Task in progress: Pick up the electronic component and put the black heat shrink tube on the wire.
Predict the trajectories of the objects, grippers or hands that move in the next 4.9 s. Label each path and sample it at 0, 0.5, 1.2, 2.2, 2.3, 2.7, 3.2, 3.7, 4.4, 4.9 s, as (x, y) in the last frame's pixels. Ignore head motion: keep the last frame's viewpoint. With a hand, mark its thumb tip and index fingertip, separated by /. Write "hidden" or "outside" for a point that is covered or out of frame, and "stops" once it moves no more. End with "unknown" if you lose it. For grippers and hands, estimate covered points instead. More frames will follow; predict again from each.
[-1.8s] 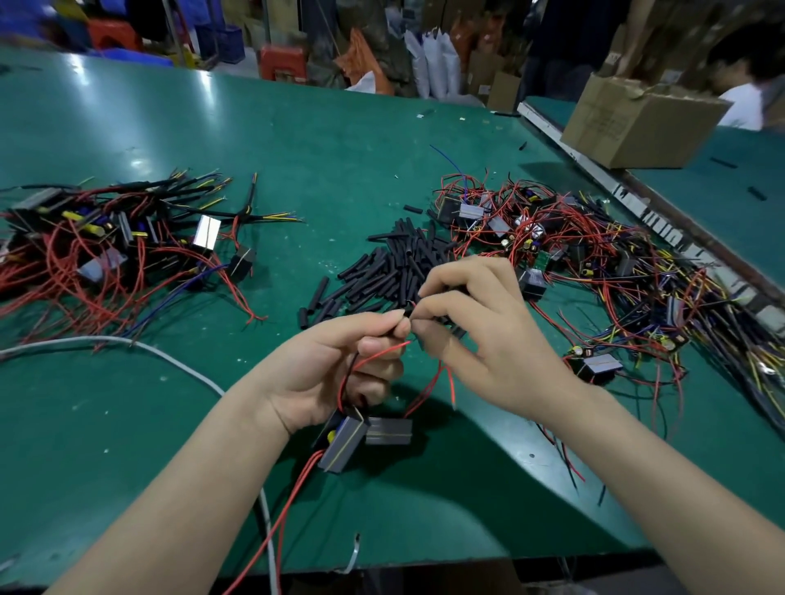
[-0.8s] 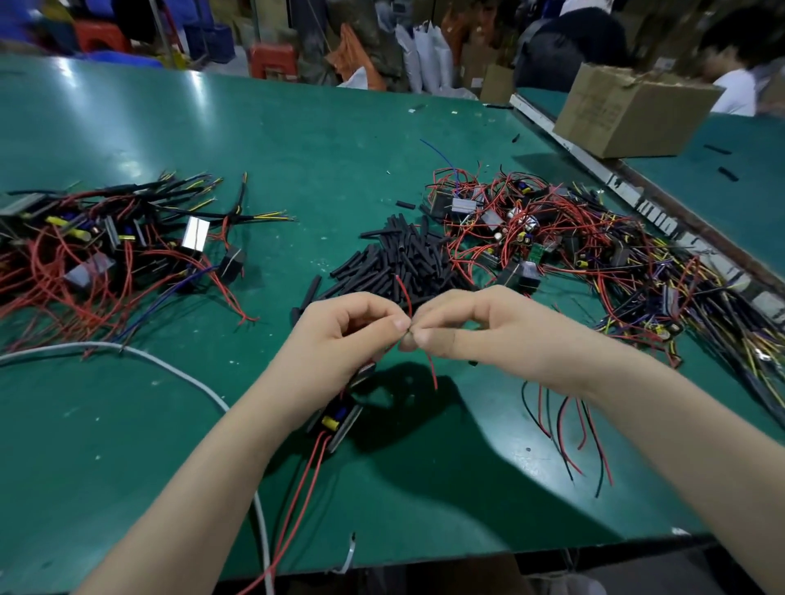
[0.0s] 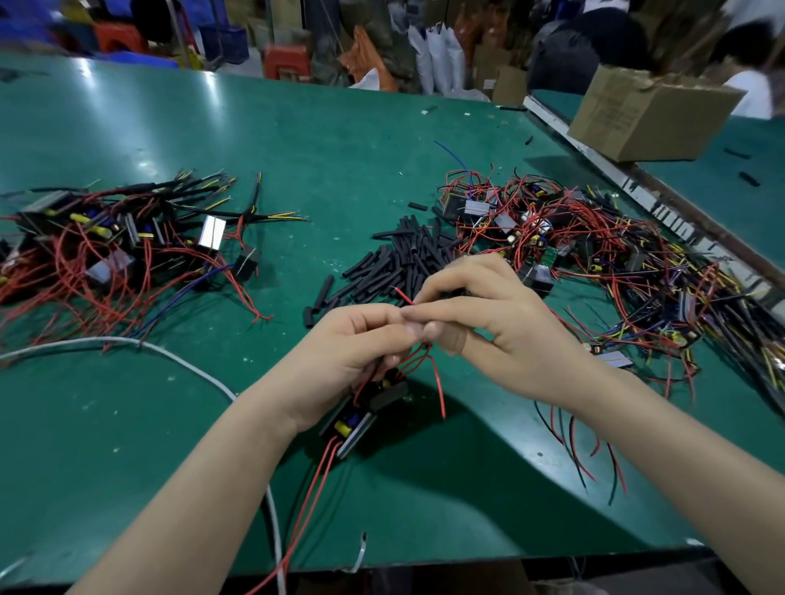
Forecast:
grey electronic module with red and black wires: (352, 431) (379, 413) (364, 426) (367, 431) (364, 431) (370, 427) (375, 423) (364, 429) (351, 426) (356, 426)
grey electronic module with red and black wires: (386, 393) (386, 390) (385, 387) (387, 407) (387, 406) (362, 400) (368, 402) (366, 405) hidden hidden
left hand: (429, 334)/(421, 344) (421, 333)/(426, 330) (426, 327)/(432, 343) (423, 317)/(433, 338) (423, 316)/(433, 337) (416, 312)/(419, 327) (425, 312)/(423, 328) (417, 311)/(428, 333) (422, 333)/(428, 346) (423, 323)/(434, 338)
right hand: (420, 319)/(404, 307) (437, 298)/(444, 332) (450, 341)/(437, 330) (433, 302)/(425, 312) (434, 299)/(425, 315) (418, 302)/(419, 310) (426, 295)/(428, 304) (455, 289)/(444, 278) (426, 327)/(429, 354) (453, 315)/(440, 306)

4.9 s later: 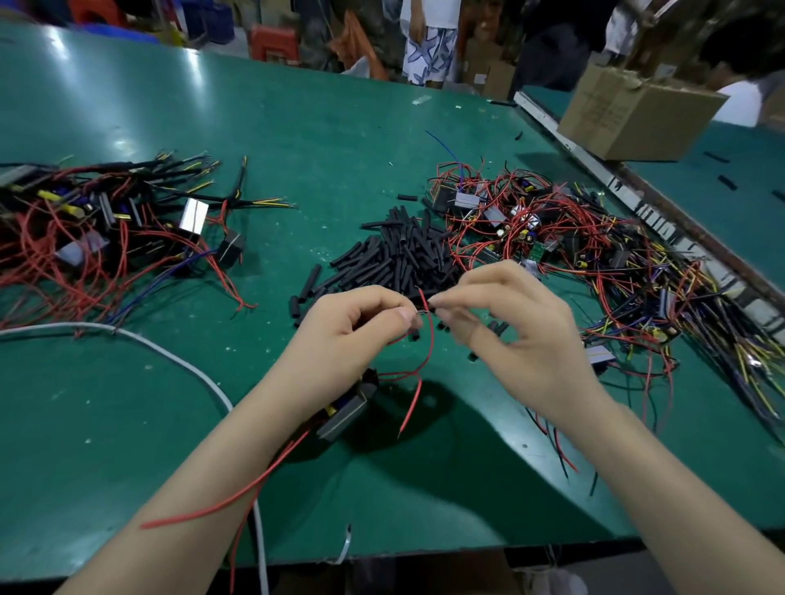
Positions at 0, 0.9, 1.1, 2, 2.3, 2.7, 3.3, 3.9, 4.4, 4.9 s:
grey electronic module with red and black wires: (342, 415) (341, 417) (340, 417) (398, 366) (392, 367) (392, 359) (441, 329) (443, 344) (461, 342) (469, 362)
grey electronic module with red and black wires: hidden hidden hidden (368, 369) (361, 371) (396, 322) (443, 285) (431, 304) (442, 285) (411, 254)
left hand: (412, 312)/(423, 327) (415, 331)/(415, 334) (413, 323)/(417, 327) (394, 312)/(367, 215) (406, 329)/(406, 265) (392, 283)/(401, 275) (361, 266)/(367, 270) (403, 247)/(400, 238) (390, 238)/(437, 279) (428, 271)/(422, 241)
right hand: (442, 304)/(430, 295) (424, 336)/(433, 342) (421, 320)/(412, 344) (433, 280)/(404, 294) (398, 295)/(391, 308) (443, 284)/(434, 286) (516, 254)/(513, 259) (499, 244)/(498, 244) (504, 263)/(507, 261) (513, 249)/(511, 252)

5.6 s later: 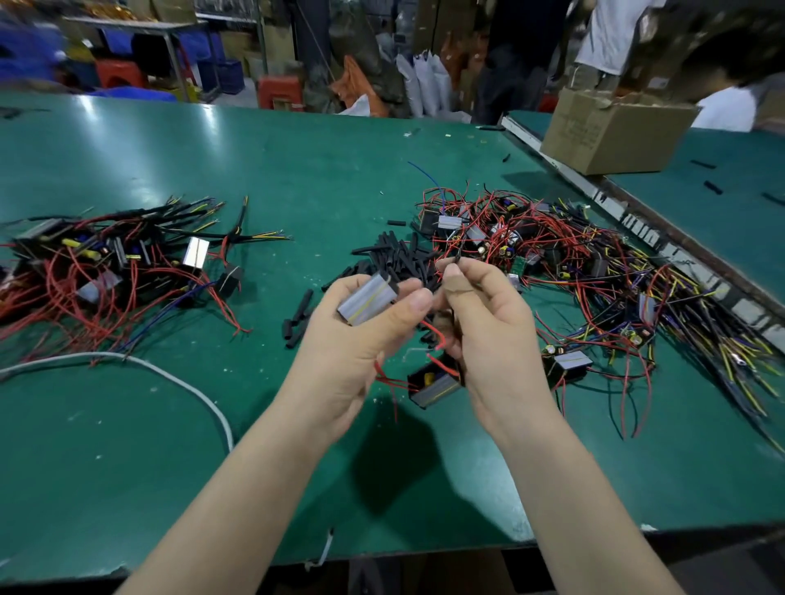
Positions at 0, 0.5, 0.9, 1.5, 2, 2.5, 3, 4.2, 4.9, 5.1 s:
grey electronic module with red and black wires: (433, 384) (416, 397) (390, 411) (393, 410) (392, 420) (417, 411) (398, 426) (430, 412) (433, 423) (432, 424)
grey electronic module with red and black wires: (365, 301) (316, 286) (293, 281) (316, 329) (284, 382) (338, 387) (333, 388) (363, 381) hidden hidden
grey-topped black module with red wires: (569, 363) (569, 363) (569, 363) (569, 363) (569, 363) (569, 363) (569, 363) (553, 304) (562, 308) (562, 308)
left hand: (425, 308)/(400, 282) (340, 264)/(309, 263) (315, 253)/(282, 273) (357, 334)/(343, 303) (334, 291)/(362, 313) (406, 298)/(423, 314) (399, 307)/(416, 321) (404, 285)/(424, 289) (412, 298)/(433, 302) (410, 295)/(430, 300)
right hand: (444, 267)/(436, 267) (407, 309)/(400, 295) (356, 346)/(354, 336) (419, 290)/(412, 286) (370, 301)/(373, 306) (392, 284)/(397, 287) (399, 283)/(400, 309) (516, 302)/(516, 288) (686, 310)/(675, 313) (686, 343)/(732, 333)

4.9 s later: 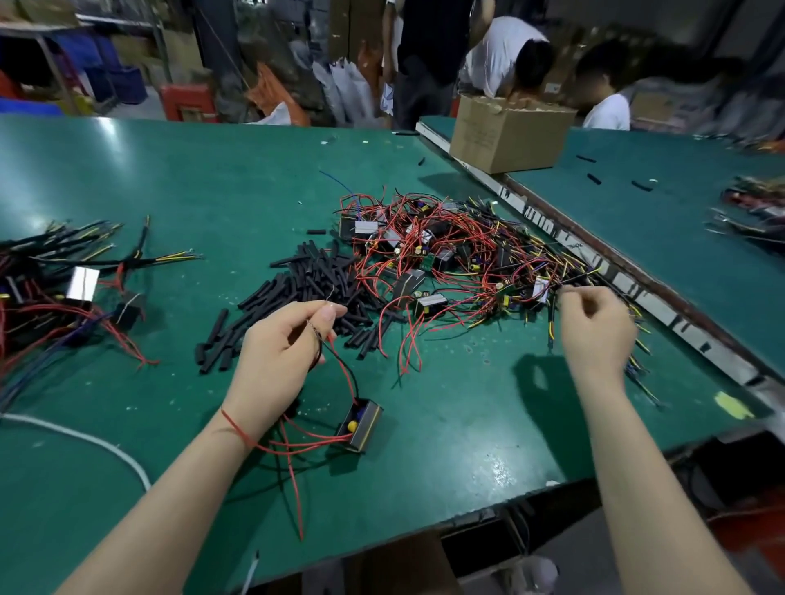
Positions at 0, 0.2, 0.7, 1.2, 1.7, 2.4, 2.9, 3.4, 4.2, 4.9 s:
small grey module with red wires: (541, 290) (541, 290) (522, 282) (505, 296) (490, 293) stops
black cable with yellow and purple wires: hidden hidden hidden hidden (500, 331) (509, 316) (410, 306) (369, 376) (363, 330) (364, 346)
left hand: (327, 307)/(347, 309) (324, 305)/(344, 308) (325, 304)/(344, 306) (326, 303)/(345, 307) (323, 303)/(342, 306) (321, 303)/(341, 308) (322, 302)/(338, 299) (325, 309)/(331, 321) (325, 310)/(333, 310) (326, 312)/(329, 320)
right hand: (569, 289)/(562, 293) (577, 317)/(611, 303) (525, 291)/(573, 284) (499, 317)/(500, 323) (496, 337)/(495, 327) (529, 308)/(521, 323) (426, 303)/(413, 308) (334, 318)/(327, 312) (346, 311)/(357, 291) (335, 325)/(333, 319)

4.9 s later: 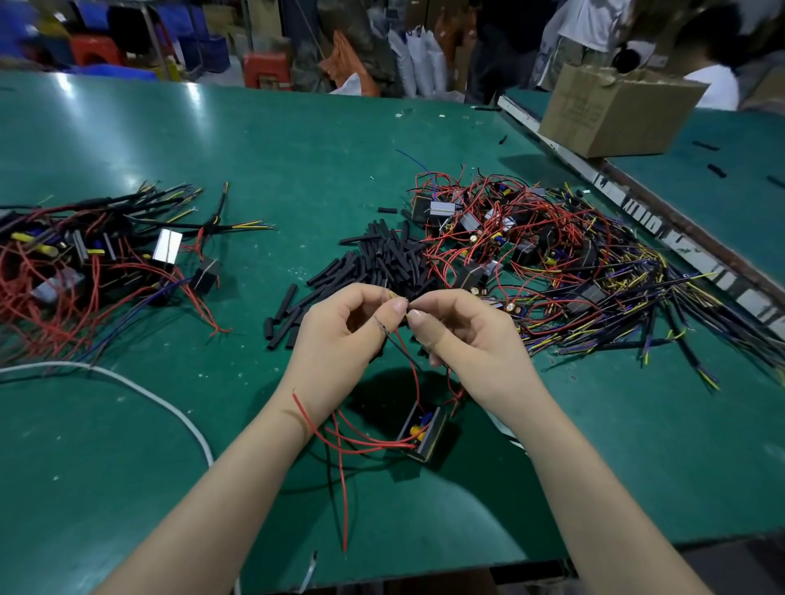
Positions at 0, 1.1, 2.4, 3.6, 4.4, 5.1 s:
grey electronic module with red and black wires: (423, 432) (424, 451) (424, 429) (426, 442) (407, 476) (416, 461)
black cable with yellow and purple wires: (439, 343) (438, 341) (434, 326) (435, 339) (441, 324) (431, 332)
left hand: (401, 301)/(403, 309) (412, 318)/(422, 303) (398, 307)/(412, 308) (400, 315)/(405, 323) (400, 320)/(423, 341) (408, 324)/(406, 340)
right hand: (409, 316)/(408, 309) (422, 312)/(419, 313) (437, 299)/(425, 296) (420, 314)/(417, 306) (436, 303)/(430, 297) (416, 317)/(408, 319)

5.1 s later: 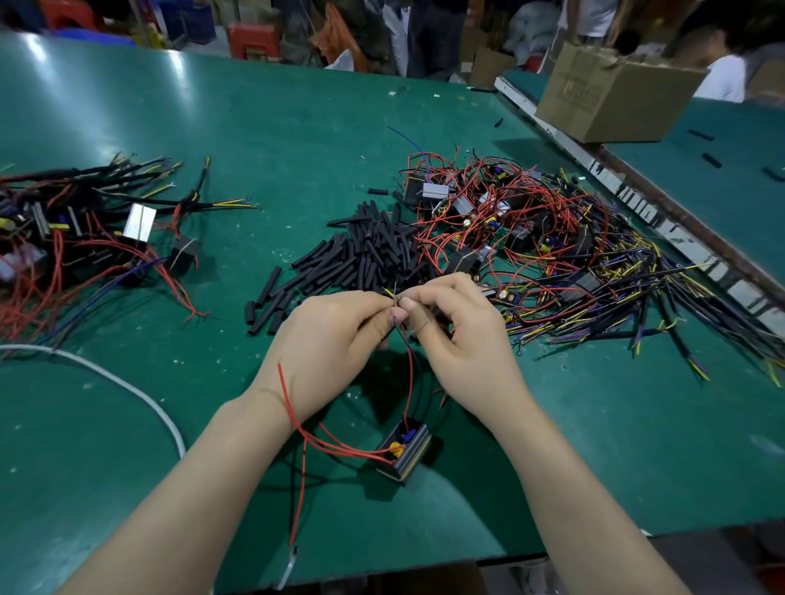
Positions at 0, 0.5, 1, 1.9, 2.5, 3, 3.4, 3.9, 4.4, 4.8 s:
grey electronic module with red and black wires: (405, 450) (406, 459) (406, 455) (412, 450) (415, 445) (416, 446) (422, 438) (414, 435) (394, 443) (388, 438)
black cable with yellow and purple wires: (423, 317) (423, 320) (428, 320) (437, 322) (436, 322) (436, 322) (438, 323) (438, 313) (436, 315) (431, 321)
left hand: (400, 307)/(396, 324) (412, 316)/(405, 330) (407, 312)/(409, 300) (401, 311)/(403, 300) (398, 310)/(399, 304) (397, 306)/(415, 288) (397, 299)/(394, 289) (399, 269)/(405, 312) (410, 301)/(410, 321) (404, 300)/(402, 324)
right hand: (408, 300)/(399, 303) (410, 302)/(401, 309) (413, 301)/(403, 311) (416, 303)/(404, 303) (410, 300)/(400, 313) (410, 301)/(397, 316) (415, 291)/(401, 304) stops

